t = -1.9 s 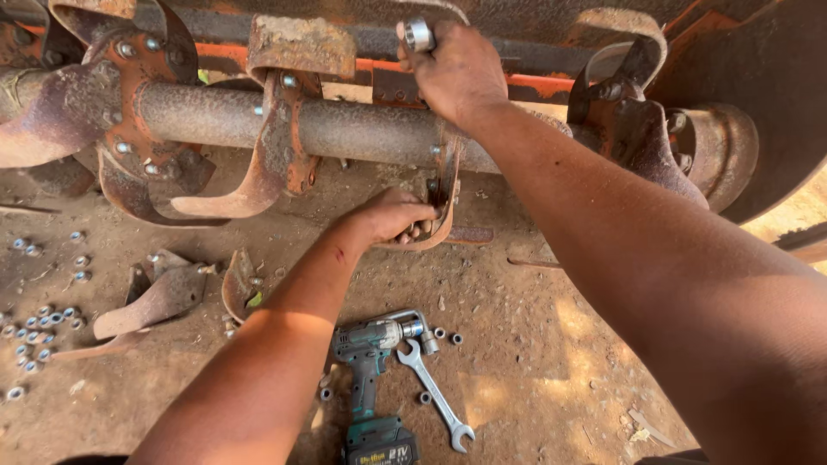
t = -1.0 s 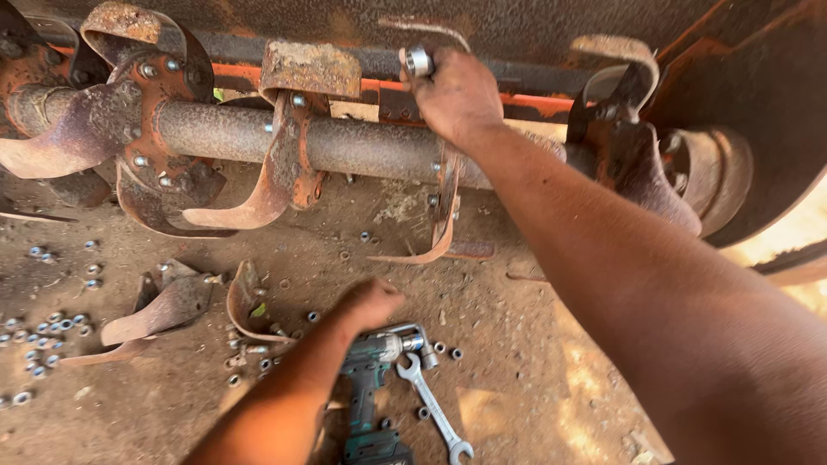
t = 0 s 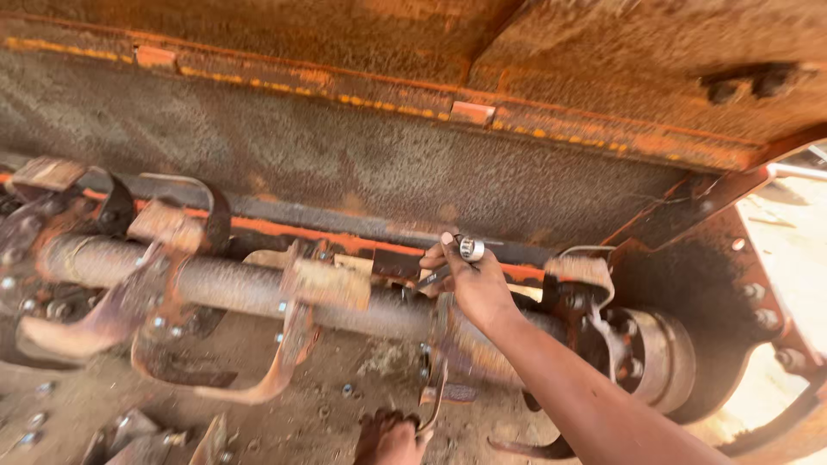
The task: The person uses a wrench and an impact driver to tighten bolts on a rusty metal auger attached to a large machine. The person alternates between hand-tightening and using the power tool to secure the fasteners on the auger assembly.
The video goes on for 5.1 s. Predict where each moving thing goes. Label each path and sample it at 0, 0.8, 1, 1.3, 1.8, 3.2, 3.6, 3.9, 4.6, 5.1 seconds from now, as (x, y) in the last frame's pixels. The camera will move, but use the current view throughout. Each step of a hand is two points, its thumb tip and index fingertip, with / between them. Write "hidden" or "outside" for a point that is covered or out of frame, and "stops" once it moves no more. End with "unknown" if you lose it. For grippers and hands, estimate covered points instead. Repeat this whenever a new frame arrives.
offset ring wrench: (446, 266) (546, 430) (527, 439) (505, 461) (409, 456) (346, 442) outside outside outside outside
rusty auger shaft with curved blades: (355, 307) (365, 345) (349, 343) stops
left hand: (425, 438)/(410, 436) (445, 393)/(434, 375) (441, 408)/(435, 385) (436, 420)/(429, 401) (400, 397)/(432, 451) (353, 456)/(342, 461) (403, 463)/outside outside outside outside
right hand: (444, 240)/(430, 262) (546, 416)/(538, 427) (525, 463)/(522, 464) outside outside outside outside outside outside outside

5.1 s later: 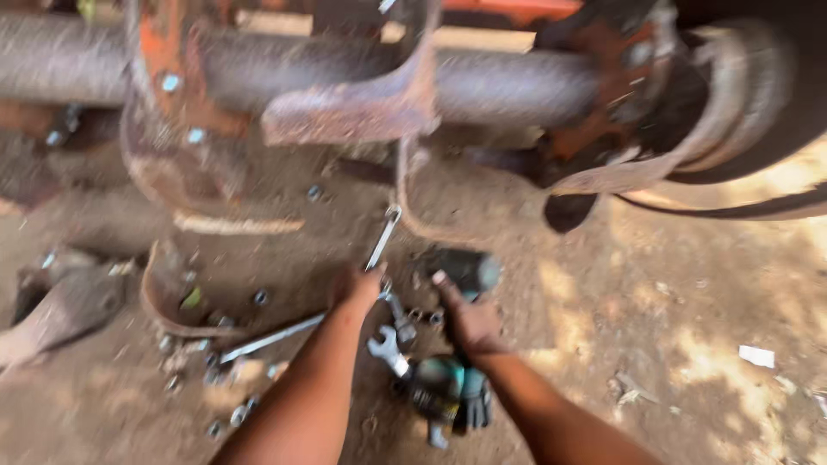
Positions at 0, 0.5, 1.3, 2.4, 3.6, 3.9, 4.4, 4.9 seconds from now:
offset ring wrench: (370, 269) (331, 283) (342, 274) (369, 247) (362, 234) (361, 232) stops
teal cordless impact driver: (460, 316) (428, 350) (429, 339) (520, 230) (500, 230) (499, 230) (500, 225) (499, 221)
left hand: (384, 258)/(365, 269) (353, 266)/(354, 285) (364, 280)/(357, 294) (378, 259)/(368, 224) (364, 227)/(365, 243) (368, 231)/(365, 242) (368, 223)/(366, 228) (369, 231)/(364, 232)
right hand: (439, 270)/(449, 293) (406, 319)/(412, 337) (405, 326)/(404, 328) (488, 204)/(513, 236) (466, 212)/(500, 217) (478, 213)/(506, 211) (476, 210)/(493, 226) (475, 207)/(494, 221)

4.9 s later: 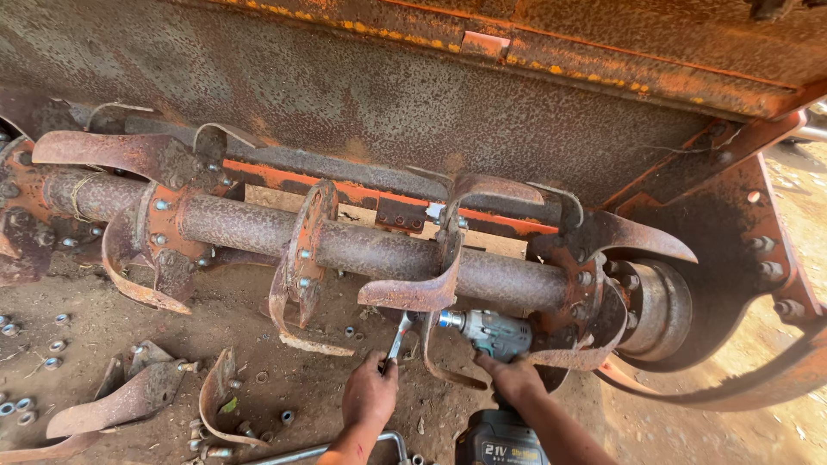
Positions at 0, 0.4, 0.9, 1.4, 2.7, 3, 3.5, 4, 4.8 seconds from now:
teal cordless impact driver: (499, 372) (493, 374) (509, 375) (498, 375) (498, 368) (494, 372) (494, 371) (491, 372) (516, 380)

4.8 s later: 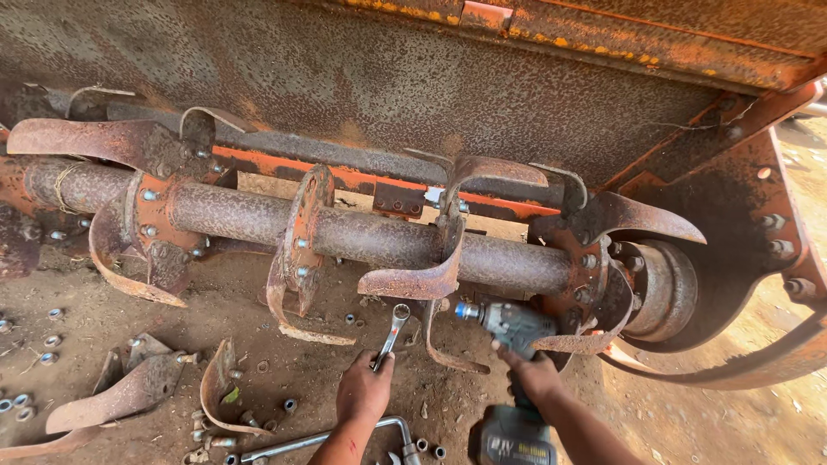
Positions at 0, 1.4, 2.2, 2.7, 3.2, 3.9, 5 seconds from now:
offset ring wrench: (382, 358) (401, 392) (519, 358) (478, 361) (457, 378) (469, 375) (488, 354)
teal cordless impact driver: (518, 367) outside stops
left hand: (391, 352)/(380, 355) (392, 349)/(398, 360) (409, 301)/(421, 323) (413, 307)/(431, 326) (416, 307)/(432, 330) (434, 305)/(428, 310) (439, 324)/(424, 313)
right hand: (496, 346)/(503, 363) (430, 410)/(436, 420) (536, 395)/(528, 389) (481, 386)/(480, 388) (447, 420)/(454, 412) (465, 408)/(471, 392) (484, 371)/(484, 382)

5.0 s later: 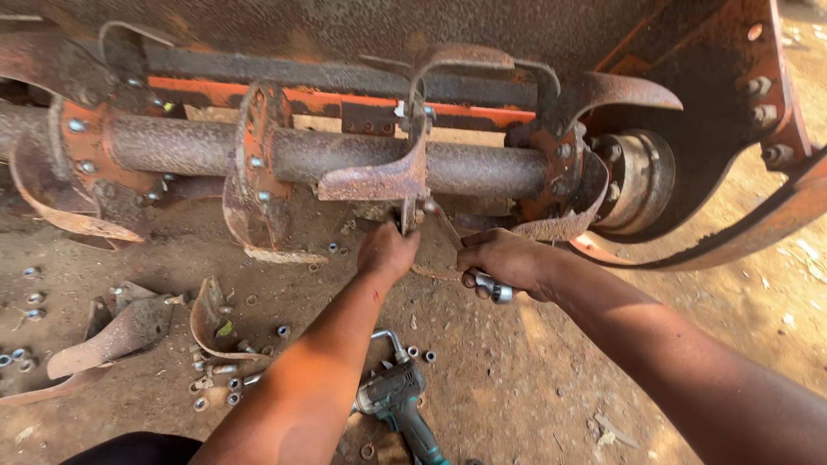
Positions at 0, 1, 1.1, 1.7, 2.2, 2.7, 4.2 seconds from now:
offset ring wrench: (463, 249) (458, 255) (451, 262) (466, 280) (480, 198) (466, 146) (442, 254)
left hand: (418, 233)/(403, 225) (413, 246)/(387, 214) (414, 246)/(388, 217) (414, 236)/(399, 236) (425, 238)/(436, 247) (423, 223)/(437, 217) (410, 261)/(411, 268)
right hand: (459, 265)/(461, 276) (459, 266)/(462, 274) (453, 282)/(453, 287) (466, 323)/(475, 292) (482, 209)/(501, 204) (466, 97)/(474, 92) (443, 272)/(470, 277)

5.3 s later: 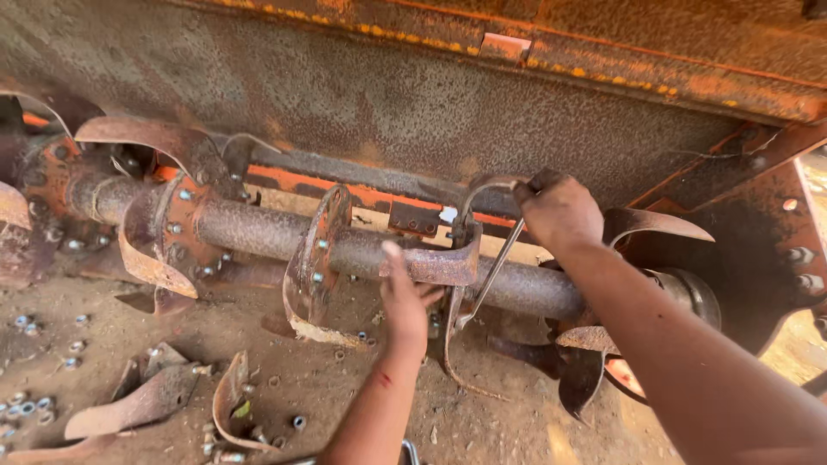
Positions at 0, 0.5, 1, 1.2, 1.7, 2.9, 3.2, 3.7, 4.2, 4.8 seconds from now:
offset ring wrench: (501, 256) (492, 255) (492, 262) (500, 267) (510, 232) (536, 294) (528, 282) (531, 288) (542, 247) (516, 229)
left hand: (391, 256)/(421, 259) (439, 284)/(424, 276) (469, 320)/(449, 290) (467, 308)/(455, 249) (480, 267)/(456, 217) (451, 226)/(461, 181) (458, 230)/(464, 178) (447, 233)/(456, 190) stops
right hand: (516, 188)/(531, 191) (522, 178)/(518, 205) (515, 193)/(507, 213) (523, 189)/(513, 211) (537, 148)/(531, 164) (495, 287)/(496, 295) (482, 298)/(487, 296) (497, 294)/(504, 286) (510, 248)/(513, 266) (493, 227)/(493, 255)

